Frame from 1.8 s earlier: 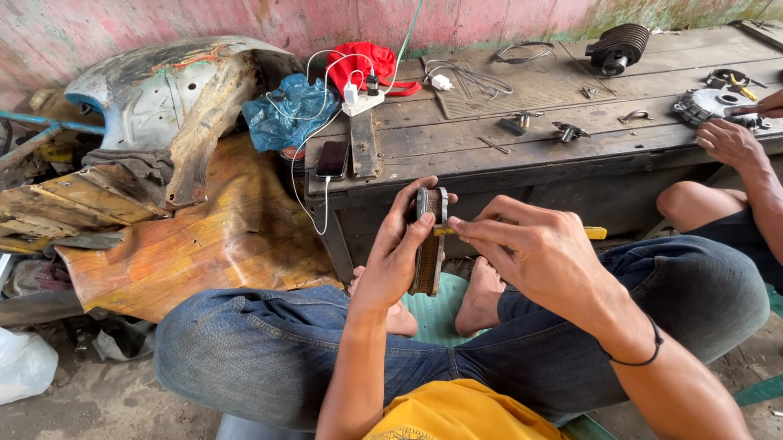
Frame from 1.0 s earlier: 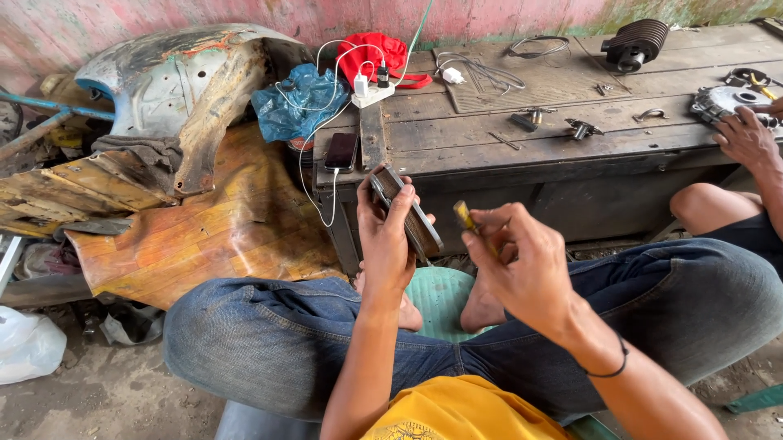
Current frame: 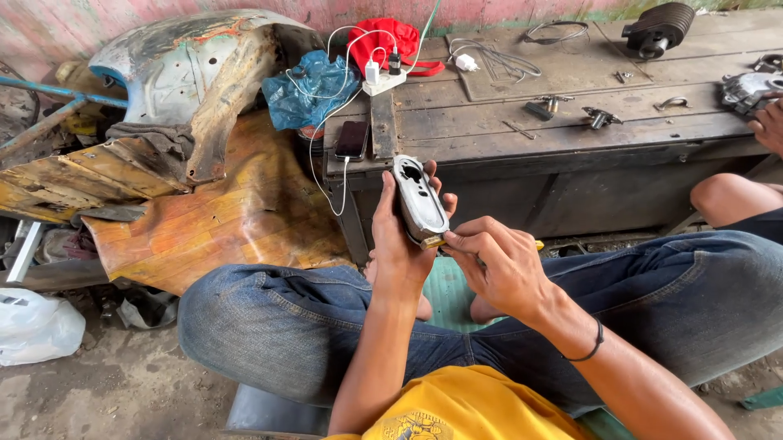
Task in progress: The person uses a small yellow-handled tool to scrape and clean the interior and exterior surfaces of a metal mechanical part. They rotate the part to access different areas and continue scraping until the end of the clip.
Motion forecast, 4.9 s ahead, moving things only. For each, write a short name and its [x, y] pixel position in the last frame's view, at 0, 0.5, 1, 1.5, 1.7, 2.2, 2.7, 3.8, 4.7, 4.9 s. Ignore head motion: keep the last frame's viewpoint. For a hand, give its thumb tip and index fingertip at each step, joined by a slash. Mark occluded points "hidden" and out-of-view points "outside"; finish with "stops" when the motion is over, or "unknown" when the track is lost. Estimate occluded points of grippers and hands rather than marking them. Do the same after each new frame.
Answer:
oval metal air filter part: [420, 200] [412, 199] [397, 196] [413, 192] [415, 193] [425, 197] [431, 201] [445, 205] [456, 206] [443, 204]
yellow utility knife: [482, 243] [485, 240] [514, 217] [482, 254] [481, 258] [486, 254] [492, 252] [504, 243] [524, 232] [498, 250]
left hand: [387, 172]/[412, 163] [381, 171]/[409, 154] [360, 172]/[393, 141] [388, 166]/[420, 143] [389, 167]/[418, 146] [400, 170]/[430, 153] [397, 171]/[433, 158] [421, 190]/[416, 178] [440, 186]/[424, 180] [417, 181]/[404, 176]
right hand: [448, 241]/[452, 240] [451, 241]/[457, 253] [493, 210]/[496, 202] [474, 243]/[477, 214] [468, 249]/[470, 226] [467, 242]/[469, 236] [479, 239]/[476, 230] [485, 230]/[491, 225] [507, 213]/[510, 212] [480, 236]/[483, 236]

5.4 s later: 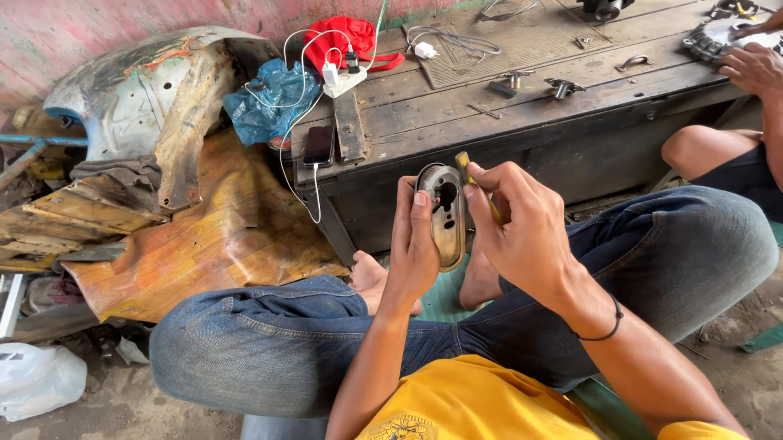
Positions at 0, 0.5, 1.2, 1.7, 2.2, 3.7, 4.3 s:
oval metal air filter part: [443, 218] [399, 202] [421, 207] [374, 200] [442, 215] [405, 211] [437, 221]
yellow utility knife: [492, 205] [459, 244] [481, 230] [451, 255] [490, 219] [467, 252] [495, 235]
left hand: [421, 194]/[442, 195] [367, 184]/[357, 176] [394, 185]/[386, 171] [330, 195]/[349, 179] [420, 198]/[442, 193] [364, 201]/[354, 190] [423, 196]/[412, 173]
right hand: [475, 186]/[474, 184] [441, 233]/[440, 231] [462, 216]/[458, 213] [433, 247]/[431, 248] [469, 205]/[468, 205] [449, 247]/[445, 233] [474, 222]/[473, 219]

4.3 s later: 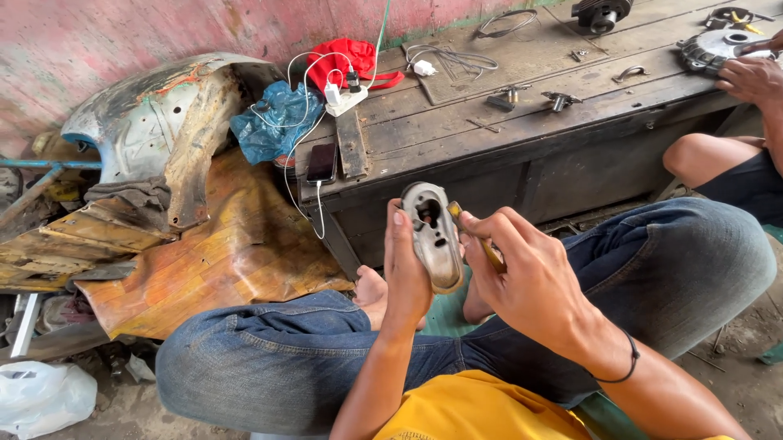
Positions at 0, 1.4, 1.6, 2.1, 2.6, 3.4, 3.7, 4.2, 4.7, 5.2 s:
oval metal air filter part: [434, 237] [456, 247] [458, 249] [462, 248] [467, 248] [437, 236] [449, 243] [446, 244] [452, 246] [441, 240]
yellow utility knife: [489, 251] [495, 251] [488, 254] [505, 240] [506, 242] [498, 235] [495, 237] [492, 243] [497, 247] [485, 257]
left hand: [419, 214]/[410, 191] [429, 233]/[451, 209] [429, 234]/[459, 223] [431, 232]/[457, 218] [432, 233]/[463, 228] [414, 226]/[430, 215] [425, 224]/[437, 189] [422, 226]/[438, 189] [430, 224]/[449, 189] [421, 222]/[440, 188]
right hand: [469, 238]/[468, 236] [470, 238]/[469, 237] [465, 242]/[464, 247] [482, 223]/[484, 224] [483, 226]/[482, 232] [486, 220]/[486, 180] [474, 223]/[470, 188] [468, 231]/[462, 220] [477, 232]/[467, 218] [467, 241]/[458, 228]

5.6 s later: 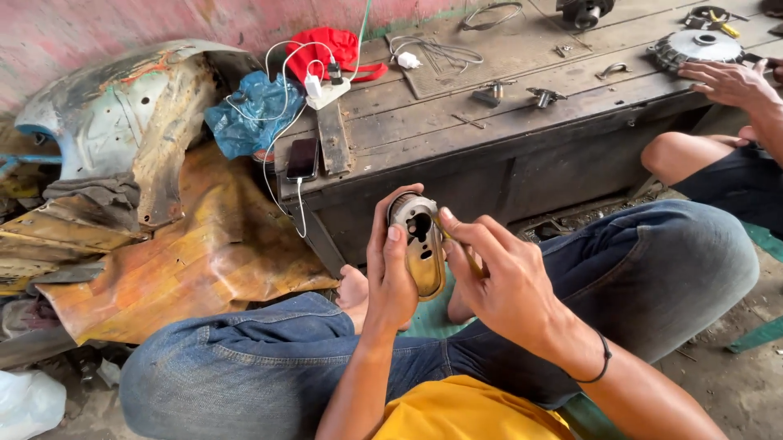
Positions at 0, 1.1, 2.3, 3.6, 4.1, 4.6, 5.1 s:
oval metal air filter part: [420, 246] [423, 249] [423, 253] [406, 251] [441, 233] [450, 235] [443, 232]
yellow utility knife: [473, 259] [476, 269] [471, 259] [489, 187] [535, 133] [528, 141] [527, 146]
left hand: [394, 228]/[417, 191] [397, 233]/[420, 192] [398, 238]/[421, 194] [383, 215]/[413, 193] [430, 202]/[453, 178] [440, 206]/[464, 179] [434, 204]/[460, 177]
right hand: [453, 240]/[445, 233] [452, 247]/[442, 231] [448, 237]/[437, 222] [469, 206]/[460, 185] [504, 194]/[492, 174] [497, 198]/[495, 194] [499, 196]/[493, 201]

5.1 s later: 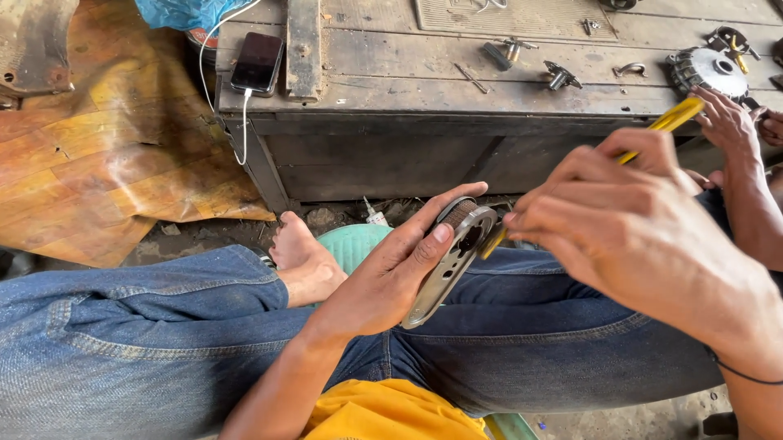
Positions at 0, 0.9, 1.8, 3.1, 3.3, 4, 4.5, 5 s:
oval metal air filter part: [449, 262] [451, 267] [451, 269] [454, 262] [459, 277] [457, 272] [457, 273] [431, 249]
yellow utility knife: [593, 176] [592, 193] [586, 210] [549, 245] [516, 254] [520, 265] [522, 255] [568, 232]
left hand: [452, 228]/[487, 186] [451, 225]/[492, 193] [444, 223]/[491, 188] [427, 218]/[478, 178] [446, 233]/[496, 195] [379, 203]/[496, 188] [381, 208]/[496, 190] [363, 192]/[457, 160]
right hand: [529, 225]/[521, 232] [516, 242]/[516, 246] [498, 238]/[514, 224] [502, 245]/[532, 235] [460, 268]/[480, 259] [469, 274]/[495, 279] [478, 262]/[510, 279] [530, 249]/[535, 205]

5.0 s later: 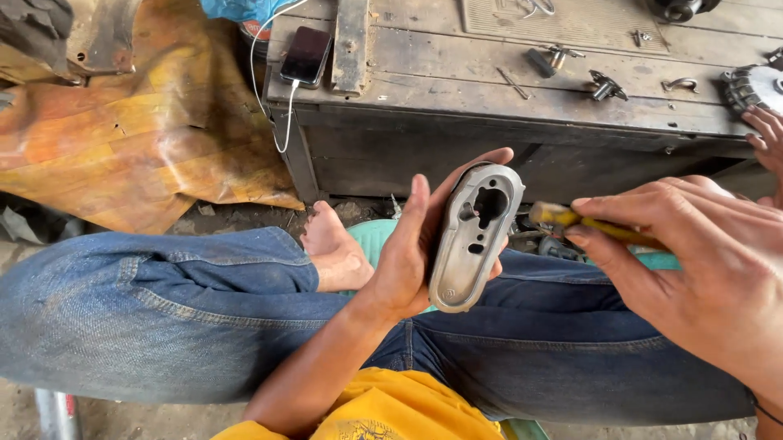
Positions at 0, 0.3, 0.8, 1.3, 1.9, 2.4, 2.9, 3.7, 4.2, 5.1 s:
oval metal air filter part: [476, 237] [474, 236] [479, 235] [482, 233] [486, 242] [495, 256] [480, 239] [444, 214] [470, 212] [462, 212]
yellow utility knife: [618, 231] [634, 218] [621, 227] [573, 223] [614, 217] [572, 220] [620, 210] [600, 208] [602, 219] [568, 239]
left hand: [418, 176]/[508, 154] [442, 182]/[503, 153] [460, 188]/[503, 155] [467, 192]/[505, 156] [467, 192]/[516, 165] [500, 216]/[539, 194] [467, 189]/[515, 168] [412, 171]/[446, 147] [460, 190]/[455, 139] [433, 176]/[448, 145]
right hand: [576, 245]/[586, 202] [555, 242]/[562, 221] [550, 266]/[513, 264] [544, 255]/[492, 261] [532, 230]/[516, 241] [533, 258]/[503, 270] [587, 226]/[585, 183] [571, 221]/[562, 175] [572, 227]/[565, 171] [550, 256]/[522, 181]

